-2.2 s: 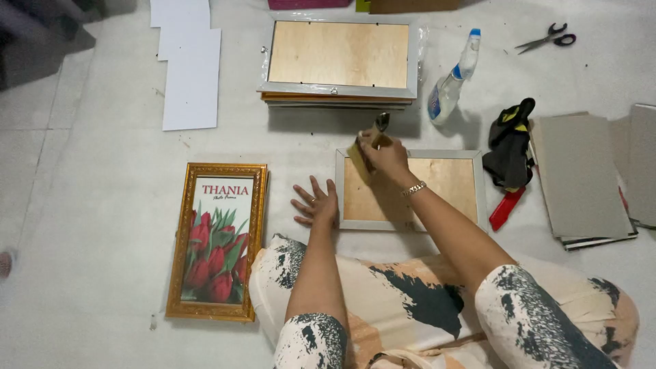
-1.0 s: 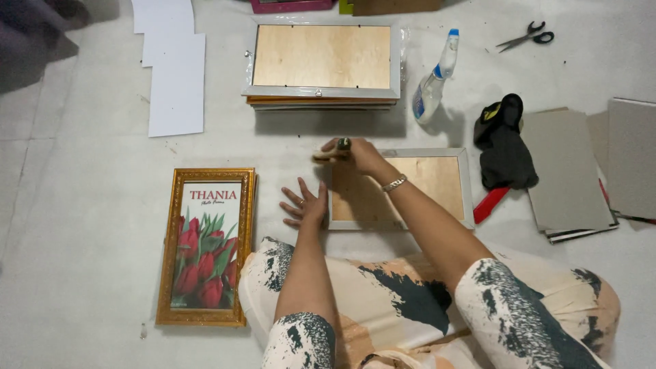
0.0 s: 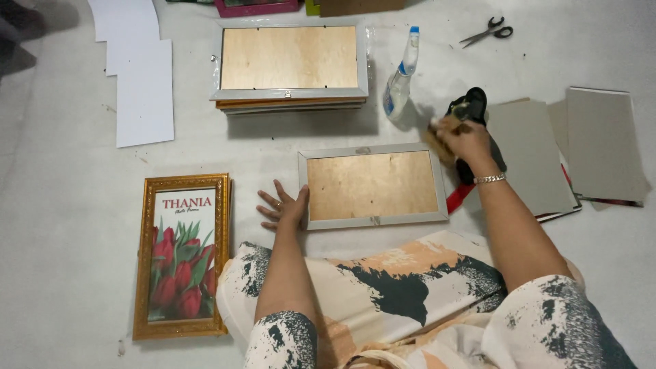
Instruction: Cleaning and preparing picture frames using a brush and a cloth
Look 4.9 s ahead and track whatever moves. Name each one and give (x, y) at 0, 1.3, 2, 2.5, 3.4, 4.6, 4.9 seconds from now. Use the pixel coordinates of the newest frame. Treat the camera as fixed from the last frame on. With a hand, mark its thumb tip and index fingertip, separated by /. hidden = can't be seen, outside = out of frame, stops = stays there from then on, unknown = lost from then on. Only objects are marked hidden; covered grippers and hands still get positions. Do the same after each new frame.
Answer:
wide paintbrush with green-tipped handle: (447, 137) (318, 155) (331, 151) (418, 150) (438, 177) (438, 164) (399, 180)
left hand: (306, 184)/(274, 182) (283, 178)/(272, 179) (283, 178)/(272, 179) (287, 178)/(273, 179) (284, 179)/(271, 180) (302, 179)/(274, 179) (302, 179)/(273, 179)
right hand: (441, 135)/(452, 135) (314, 162)/(311, 149) (315, 151)/(324, 160) (407, 150)/(418, 137) (429, 174)/(429, 168) (432, 169)/(438, 159) (391, 184)/(391, 172)

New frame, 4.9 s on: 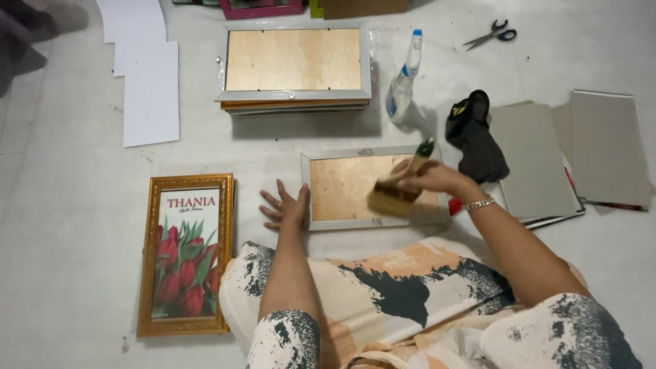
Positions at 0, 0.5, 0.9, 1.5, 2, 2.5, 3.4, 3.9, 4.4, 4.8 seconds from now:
wide paintbrush with green-tipped handle: (402, 184) (376, 183) (377, 138) (339, 159) (320, 172) (323, 149) (308, 183) (445, 183) (319, 207) (391, 201)
left hand: (305, 182)/(277, 182) (304, 181)/(277, 182) (300, 179)/(276, 182) (291, 178)/(275, 181) (287, 178)/(275, 180) stops
right hand: (394, 188)/(394, 176) (371, 185)/(367, 172) (366, 144)/(375, 138) (327, 161)/(332, 154) (312, 178)/(314, 171) (312, 153)/(320, 151) (294, 180)/(301, 182) (429, 180)/(438, 182) (305, 209)/(304, 208) (378, 206)/(388, 207)

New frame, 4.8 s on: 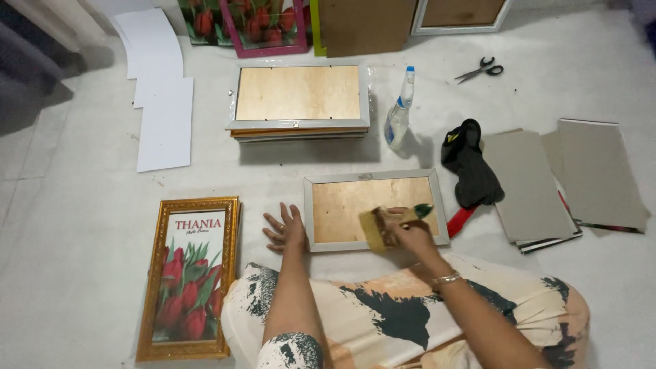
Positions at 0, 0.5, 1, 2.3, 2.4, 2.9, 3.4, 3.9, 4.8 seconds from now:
wide paintbrush with green-tipped handle: (391, 222) (452, 197) (445, 157) (426, 124) stops
gold picture frame with tulip print and wooden back: (375, 210) (373, 210) (378, 209) (375, 209) (375, 210) (378, 213) (392, 184) (377, 208) (374, 208)
left hand: (291, 205)/(280, 205) (302, 207)/(281, 206) (369, 224)/(352, 199) (368, 234)/(350, 199) (366, 236)/(349, 199) (320, 215)/(302, 210) (289, 196)/(301, 181) (306, 222)/(304, 222) (320, 230)/(305, 227)
right hand: (379, 228)/(388, 229) (438, 193)/(445, 198) (434, 166)/(442, 151) (429, 190)/(434, 176) (429, 208)/(438, 196) (435, 204)/(441, 197) (496, 177)/(468, 167) (447, 215)/(446, 207) (436, 227)/(439, 214)

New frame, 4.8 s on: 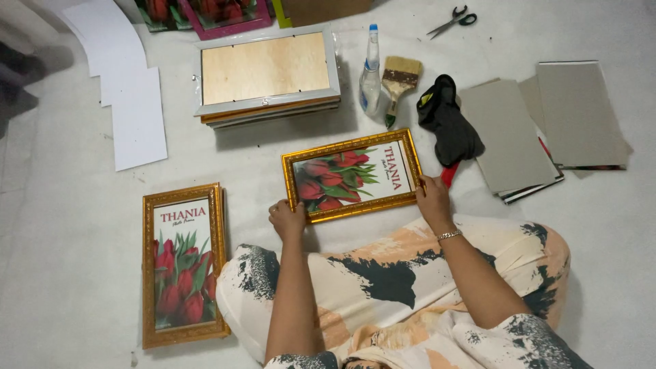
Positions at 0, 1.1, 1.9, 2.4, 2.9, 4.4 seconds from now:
wide paintbrush with green-tipped handle: (398, 85) (401, 83) (432, 86) (433, 139) (418, 172) (310, 177)
left hand: (302, 204)/(287, 203) (297, 193)/(271, 193) (299, 193)/(271, 193) (298, 193)/(271, 193) (297, 193)/(271, 194) (278, 189)/(270, 192)
right hand: (417, 189)/(419, 175) (377, 77)/(390, 70) (443, 90)/(451, 80) (420, 141)/(427, 138) (407, 162)/(418, 165) (299, 167)/(306, 168)

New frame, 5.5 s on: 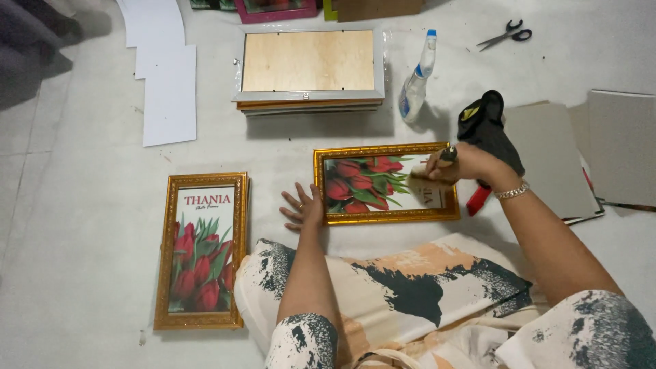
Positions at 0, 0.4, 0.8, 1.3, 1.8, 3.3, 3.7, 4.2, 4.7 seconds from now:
wide paintbrush with green-tipped handle: (434, 171) (441, 127) (408, 135) (380, 134) (358, 131) (398, 143) (461, 135) (485, 201) (391, 210)
right hand: (430, 179)/(429, 174) (436, 136)/(435, 128) (406, 145)/(406, 136) (382, 142)/(373, 133) (368, 154)/(357, 140) (391, 138)/(395, 134) (456, 128)/(466, 127) (475, 193)/(485, 196) (381, 208)/(383, 203)

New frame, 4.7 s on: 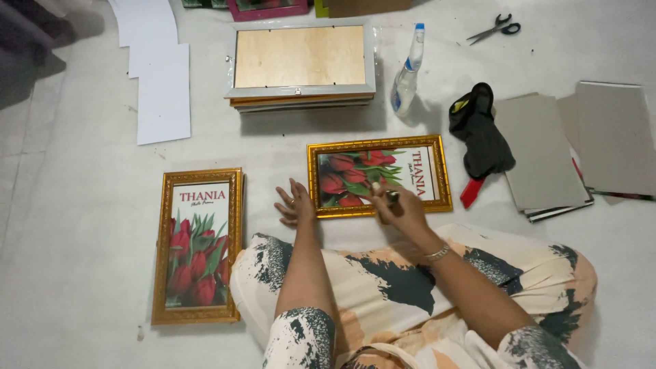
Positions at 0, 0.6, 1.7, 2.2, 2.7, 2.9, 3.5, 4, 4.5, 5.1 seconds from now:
wide paintbrush with green-tipped handle: (384, 201) (325, 182) (446, 151) (359, 170) (358, 178) (424, 175) (330, 193) (395, 189) (419, 188) (393, 187)
right hand: (375, 200)/(377, 194) (315, 179)/(320, 176) (446, 140)/(450, 143) (352, 165)/(351, 156) (354, 173)/(357, 167) (422, 171)/(427, 168) (323, 195)/(325, 194) (389, 184)/(390, 182) (418, 185)/(414, 178) (388, 185)/(386, 182)

